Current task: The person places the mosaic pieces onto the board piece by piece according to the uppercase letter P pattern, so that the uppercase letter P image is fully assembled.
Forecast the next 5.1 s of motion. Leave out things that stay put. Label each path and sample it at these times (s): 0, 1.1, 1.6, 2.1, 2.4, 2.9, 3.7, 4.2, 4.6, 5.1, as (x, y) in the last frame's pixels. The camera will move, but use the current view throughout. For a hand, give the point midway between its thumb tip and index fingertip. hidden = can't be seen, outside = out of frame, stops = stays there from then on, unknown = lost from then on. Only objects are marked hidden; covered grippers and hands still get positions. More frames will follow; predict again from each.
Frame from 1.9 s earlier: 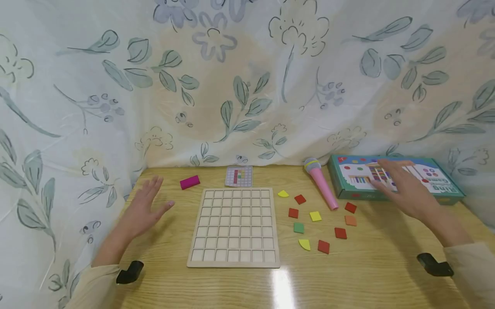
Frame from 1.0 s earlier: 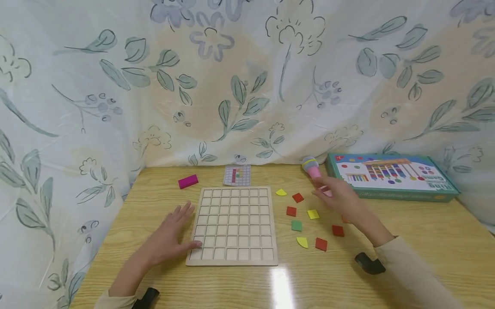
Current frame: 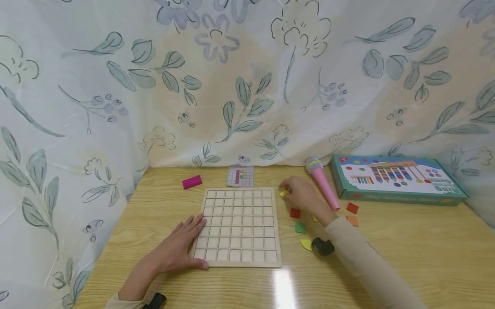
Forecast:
yellow quarter-circle tile: (283, 193) (265, 192) (252, 201) (247, 202) stops
right hand: (284, 194) (263, 189) (248, 195) (242, 197) (243, 198) (253, 195) (323, 208) (355, 221) (354, 222) (349, 215)

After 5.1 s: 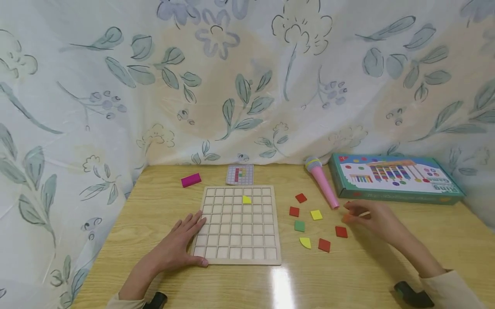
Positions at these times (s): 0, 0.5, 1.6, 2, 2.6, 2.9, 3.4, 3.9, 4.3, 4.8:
orange square tile: (347, 218) (324, 211) (246, 198) (237, 198) stops
red square tile: (301, 198) (301, 198) (301, 198) (301, 198) (301, 198) (301, 198) (301, 198) (300, 197) (302, 199) (282, 193)
right hand: (348, 214) (324, 208) (246, 194) (236, 195) (237, 197) (247, 191) (292, 191) (299, 197) (300, 197) (280, 190)

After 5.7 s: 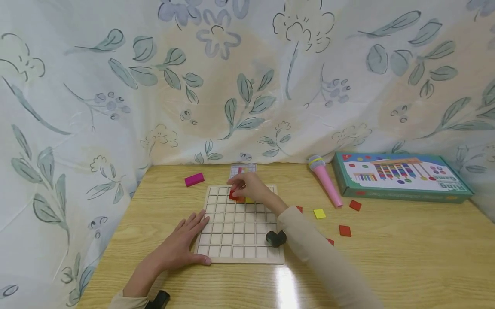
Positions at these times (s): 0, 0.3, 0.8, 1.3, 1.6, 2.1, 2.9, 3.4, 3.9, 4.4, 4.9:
red square tile: (299, 209) (299, 209) (299, 209) (299, 209) (299, 209) (296, 209) (276, 202) (239, 204) (228, 206) stops
right hand: (231, 190) (228, 194) (229, 193) (268, 194) (289, 204) (294, 208) (274, 199) (236, 200) (224, 201) (226, 203) (235, 199)

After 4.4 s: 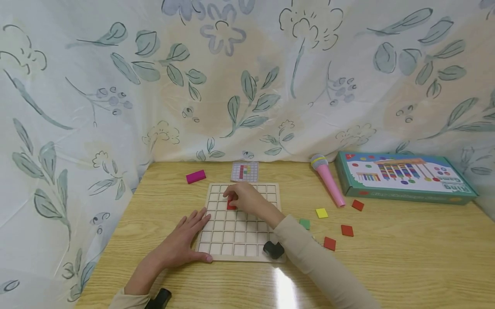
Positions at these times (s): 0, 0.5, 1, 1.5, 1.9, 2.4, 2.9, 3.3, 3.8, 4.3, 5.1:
red square tile: (357, 205) (357, 205) (357, 205) (357, 205) (357, 205) (357, 208) (352, 204) (327, 201) (290, 207) (261, 209) (230, 214)
right hand: (228, 201) (237, 198) (296, 196) (360, 201) (359, 205) (357, 204) (350, 200) (327, 198) (290, 203) (257, 207) (227, 208)

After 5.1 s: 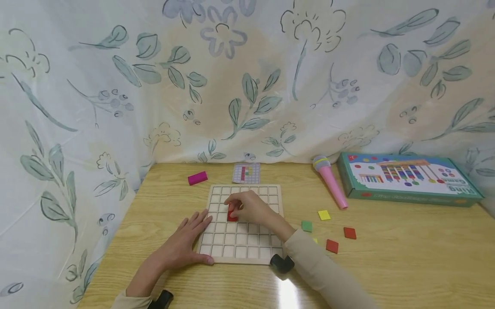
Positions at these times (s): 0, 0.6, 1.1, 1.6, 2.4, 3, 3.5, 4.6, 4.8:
red square tile: (350, 233) (350, 233) (350, 233) (350, 232) (351, 232) (327, 223) (284, 222) (233, 228) (232, 229)
right hand: (229, 210) (230, 213) (264, 207) (318, 221) (346, 232) (324, 219) (282, 219) (228, 224) (226, 225)

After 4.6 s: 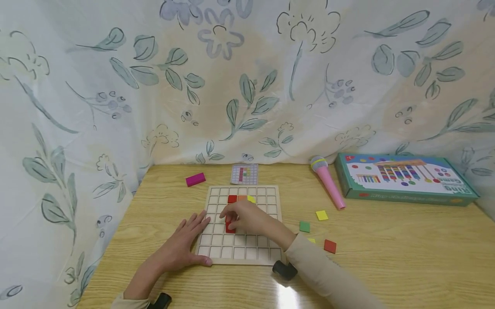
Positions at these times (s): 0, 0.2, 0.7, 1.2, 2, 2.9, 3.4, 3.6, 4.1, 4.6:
red square tile: (330, 246) (330, 246) (330, 246) (330, 246) (329, 246) (320, 236) (283, 229) (269, 230) (233, 237) (227, 238)
right hand: (225, 224) (224, 225) (226, 225) (261, 214) (325, 243) (315, 232) (281, 226) (266, 227) (229, 236) (223, 235)

